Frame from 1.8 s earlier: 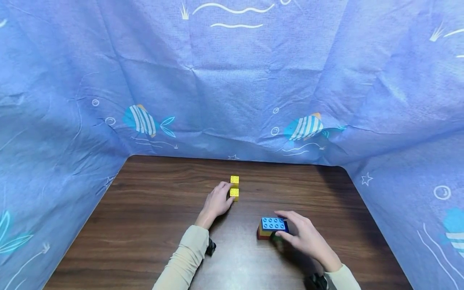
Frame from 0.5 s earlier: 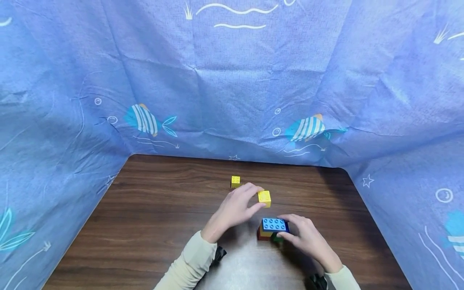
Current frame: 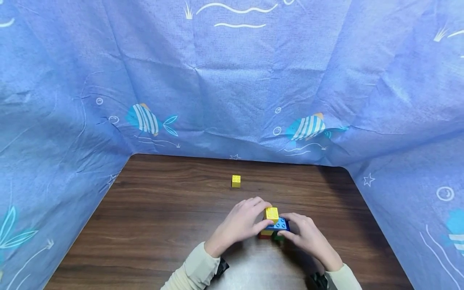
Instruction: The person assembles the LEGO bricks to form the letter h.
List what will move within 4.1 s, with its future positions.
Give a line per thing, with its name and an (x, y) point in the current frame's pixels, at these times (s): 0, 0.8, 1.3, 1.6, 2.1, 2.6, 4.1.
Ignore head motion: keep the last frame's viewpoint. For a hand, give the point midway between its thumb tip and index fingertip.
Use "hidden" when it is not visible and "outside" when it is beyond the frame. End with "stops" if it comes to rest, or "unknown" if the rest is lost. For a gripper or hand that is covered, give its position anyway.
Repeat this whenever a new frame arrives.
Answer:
left hand: (273, 217) (271, 220) (272, 219) (273, 220) (273, 219) (273, 220) (272, 227)

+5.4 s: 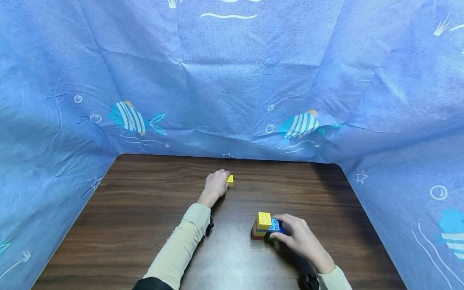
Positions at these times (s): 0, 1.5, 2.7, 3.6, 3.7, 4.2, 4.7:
yellow square brick: (230, 180) (265, 206) (267, 215) stops
left hand: (228, 182) (267, 205) (269, 217) (271, 217) (271, 218) (270, 218) (263, 224)

